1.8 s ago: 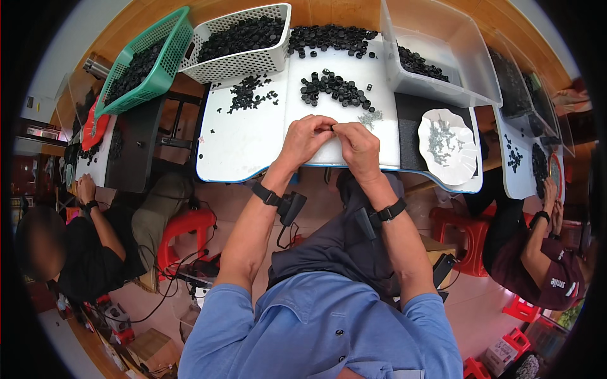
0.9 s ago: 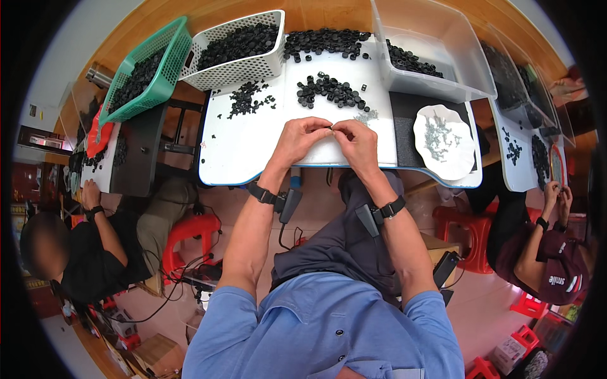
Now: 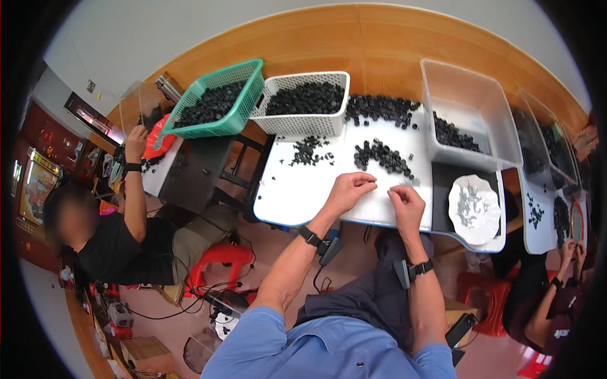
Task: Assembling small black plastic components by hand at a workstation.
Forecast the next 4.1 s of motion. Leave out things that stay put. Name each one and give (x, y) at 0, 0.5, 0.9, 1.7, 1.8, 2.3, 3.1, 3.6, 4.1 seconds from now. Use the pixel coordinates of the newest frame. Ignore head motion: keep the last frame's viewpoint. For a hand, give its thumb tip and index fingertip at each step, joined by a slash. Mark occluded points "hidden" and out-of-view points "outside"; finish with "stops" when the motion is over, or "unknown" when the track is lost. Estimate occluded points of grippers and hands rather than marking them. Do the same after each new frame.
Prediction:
small black plastic wheel: hidden hidden (361, 165) (373, 178) (374, 183) (378, 185) (378, 185) (379, 189) hidden
left hand: (371, 184)/(372, 179) (318, 110)/(310, 94) (357, 171)/(353, 166) (374, 184)/(370, 177) (377, 187)/(374, 180) (379, 191)/(378, 182) (379, 190)/(378, 182) (383, 194)/(384, 185) (382, 190)/(380, 183)
right hand: (390, 192)/(392, 191) (397, 185)/(397, 184) (401, 183)/(399, 183) (425, 184)/(424, 183) (420, 192)/(420, 189) (402, 191)/(403, 189) (404, 192)/(406, 192) (393, 192)/(396, 189) (395, 191)/(393, 183)

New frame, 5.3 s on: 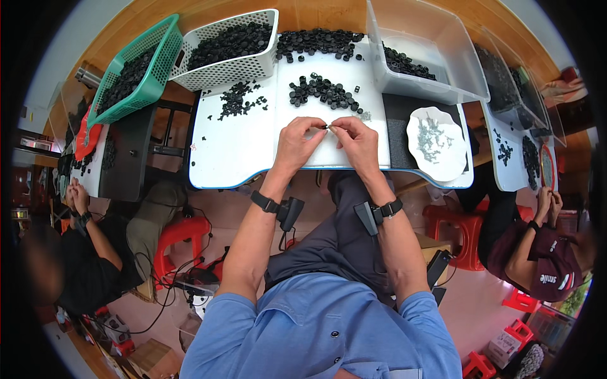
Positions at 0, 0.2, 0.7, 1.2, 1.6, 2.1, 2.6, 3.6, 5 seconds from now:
small black plastic wheel: (324, 127) (325, 128) (327, 130) (326, 128) (326, 130) (328, 130) (342, 121) (340, 121) (331, 125)
small black plastic wheel: hidden hidden hidden hidden hidden hidden (292, 102) (317, 117) (327, 125)
left hand: (323, 132)/(322, 123) (324, 133)/(325, 123) (327, 134)/(324, 126) (327, 134)/(324, 124) (327, 133)/(324, 124) (328, 135)/(329, 124) (295, 107)/(291, 97) (318, 123)/(314, 114) (330, 131)/(326, 121)

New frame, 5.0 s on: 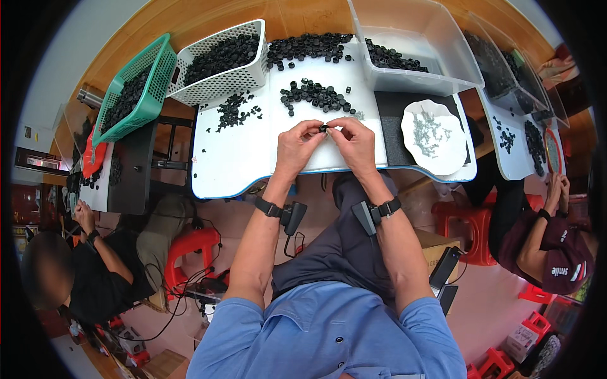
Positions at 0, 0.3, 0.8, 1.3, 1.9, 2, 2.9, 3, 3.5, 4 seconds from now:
left hand: (325, 135)/(321, 124) (324, 135)/(319, 124) (324, 135)/(320, 125) (323, 135)/(321, 125) (325, 134)/(322, 125) (325, 135)/(322, 125) (321, 131)/(321, 125) (321, 130)/(321, 124) (320, 129)/(320, 121) (298, 111)/(298, 105)

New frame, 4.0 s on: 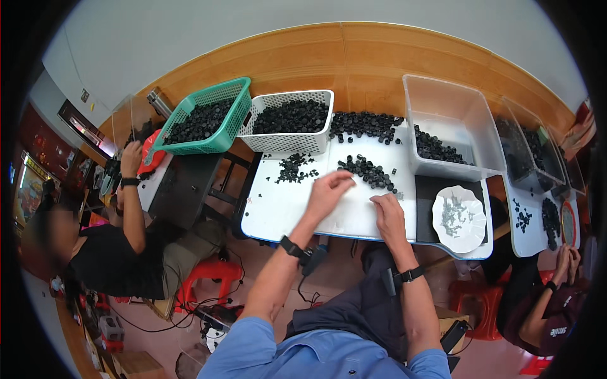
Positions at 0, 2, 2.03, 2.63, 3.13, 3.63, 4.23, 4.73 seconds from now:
left hand: (350, 180)/(350, 174) (372, 203)/(370, 195) (372, 203)/(370, 194) (371, 202)/(371, 194) (374, 204)/(375, 195) (361, 185)/(362, 172) (357, 183)/(354, 175) (354, 185)/(354, 178)

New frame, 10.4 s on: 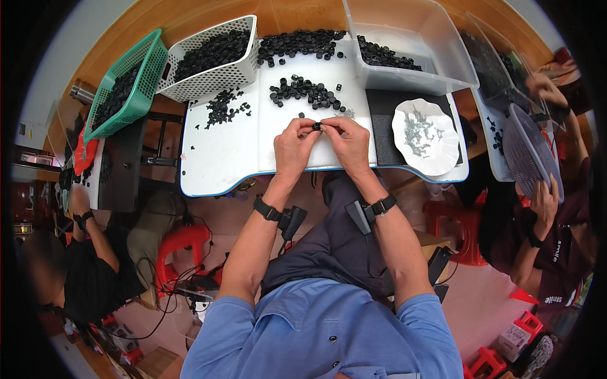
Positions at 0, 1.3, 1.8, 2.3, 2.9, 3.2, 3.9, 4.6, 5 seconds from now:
small black plastic wheel: (302, 116) (302, 116) (302, 116) (302, 116) (302, 116) (302, 116) (302, 116) (312, 119) (316, 123)
left hand: (317, 131)/(311, 124) (316, 131)/(313, 120) (316, 129)/(315, 123) (318, 134)/(316, 126) (316, 130)/(313, 125) (307, 124)/(306, 118) (297, 116)/(293, 105) (316, 126)/(313, 117) (319, 128)/(317, 119)
right hand: (325, 125)/(325, 122) (322, 129)/(321, 126) (322, 129)/(320, 123) (324, 129)/(324, 125) (327, 124)/(328, 123) (331, 129)/(332, 127) (341, 117)/(342, 115) (354, 124)/(353, 121) (353, 121)/(354, 120)

